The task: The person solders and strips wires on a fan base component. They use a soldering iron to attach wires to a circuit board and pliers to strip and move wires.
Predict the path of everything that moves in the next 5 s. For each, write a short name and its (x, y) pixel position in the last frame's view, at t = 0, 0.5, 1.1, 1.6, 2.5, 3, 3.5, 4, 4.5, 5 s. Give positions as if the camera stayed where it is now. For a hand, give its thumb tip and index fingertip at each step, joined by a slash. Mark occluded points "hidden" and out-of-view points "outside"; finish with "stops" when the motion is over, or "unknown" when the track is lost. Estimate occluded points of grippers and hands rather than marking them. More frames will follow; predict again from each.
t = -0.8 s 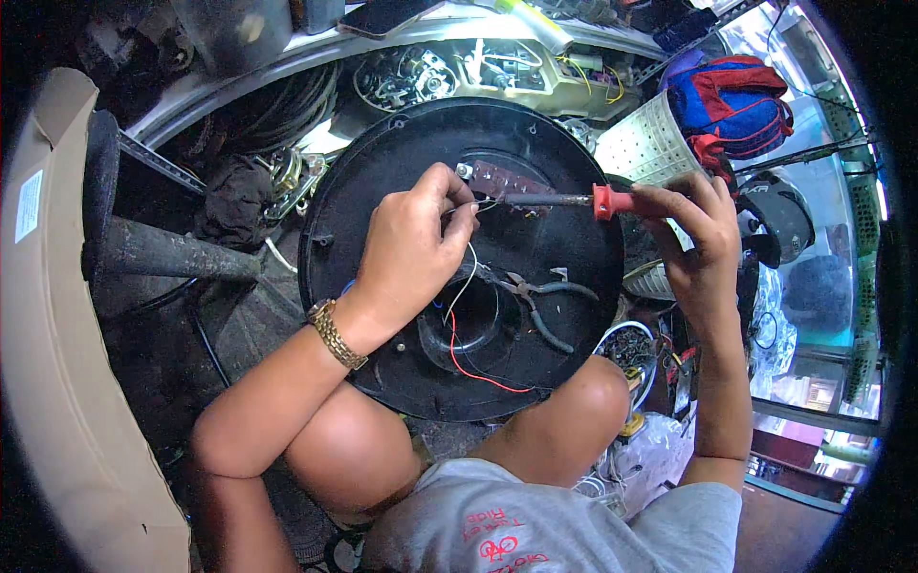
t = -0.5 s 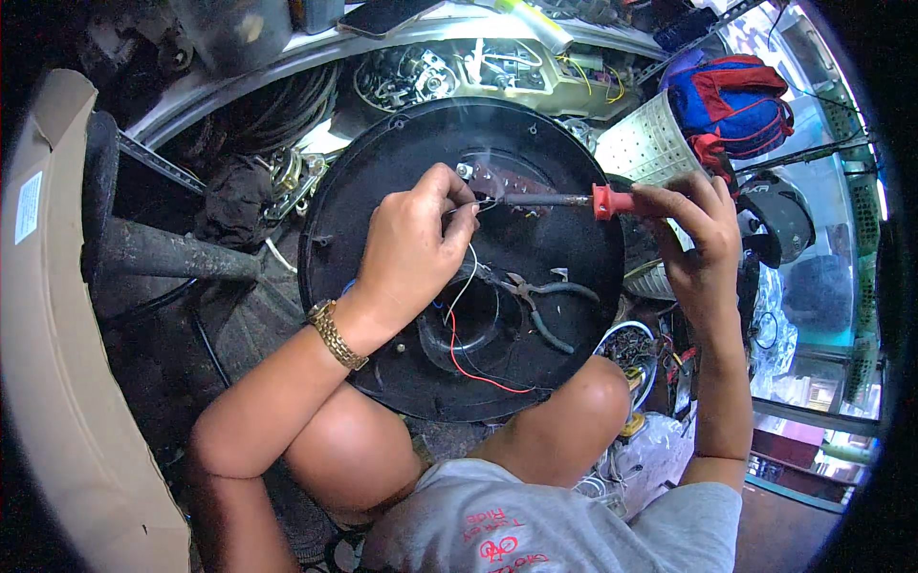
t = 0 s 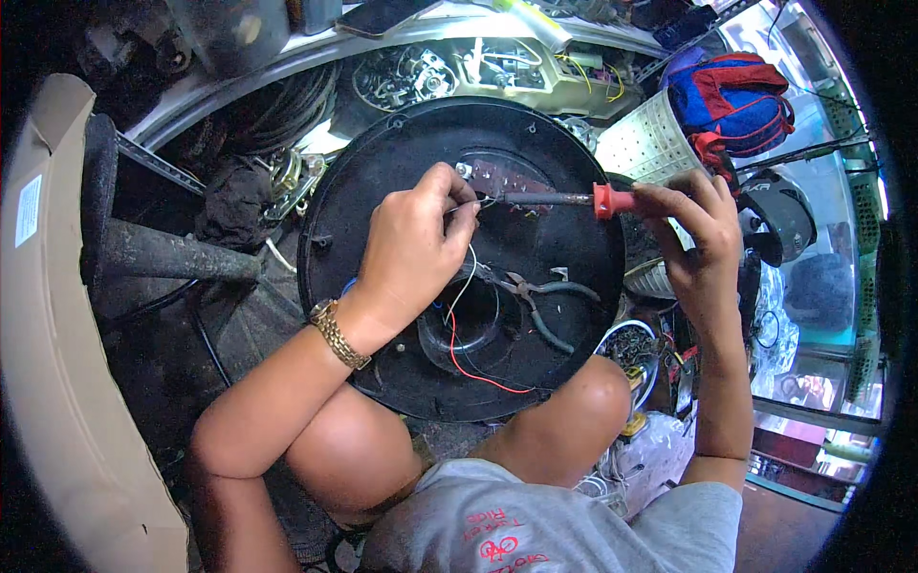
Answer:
red-handled soldering iron: (605, 201) (605, 202) (606, 208) (615, 213) (676, 188) (709, 212) (548, 235) (574, 215) (630, 222) (671, 216)
green-handled pliers: (534, 297) (534, 297) (534, 297) (534, 297) (534, 297) (534, 297) (534, 297) (550, 286) (578, 269) (543, 259)
left hand: (470, 208)/(461, 202) (466, 206)/(458, 202) (468, 208)/(460, 204) (466, 208)/(461, 202) (460, 204)/(453, 199) (475, 305)/(498, 282) (570, 353)/(534, 307) (585, 305)/(558, 278) (590, 311)/(587, 308) (583, 292)/(569, 258)
right hand: (658, 223)/(645, 190) (659, 220)/(647, 192) (660, 225)/(647, 193) (667, 236)/(660, 203) (682, 233)/(685, 206) (704, 261)/(698, 235) (575, 280)/(597, 252) (578, 265)/(608, 241) (584, 273)/(603, 222) (631, 249)/(644, 220)

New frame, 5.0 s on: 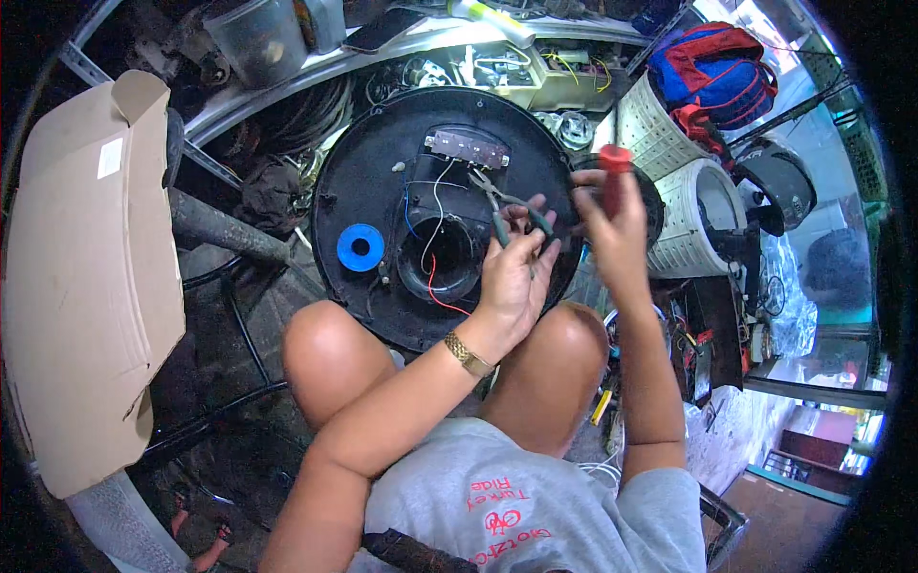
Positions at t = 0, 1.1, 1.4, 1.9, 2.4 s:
red-handled soldering iron: (615, 159) (673, 164) (676, 166) (624, 166) (560, 181)
left hand: (541, 231)/(527, 205) (511, 197)/(516, 199) (510, 197)/(516, 199) (510, 192)/(517, 200) (522, 194)/(522, 208)
right hand: (581, 192)/(592, 167) (631, 194)/(645, 172) (633, 196)/(646, 176) (629, 205)/(638, 170) (595, 203)/(579, 174)

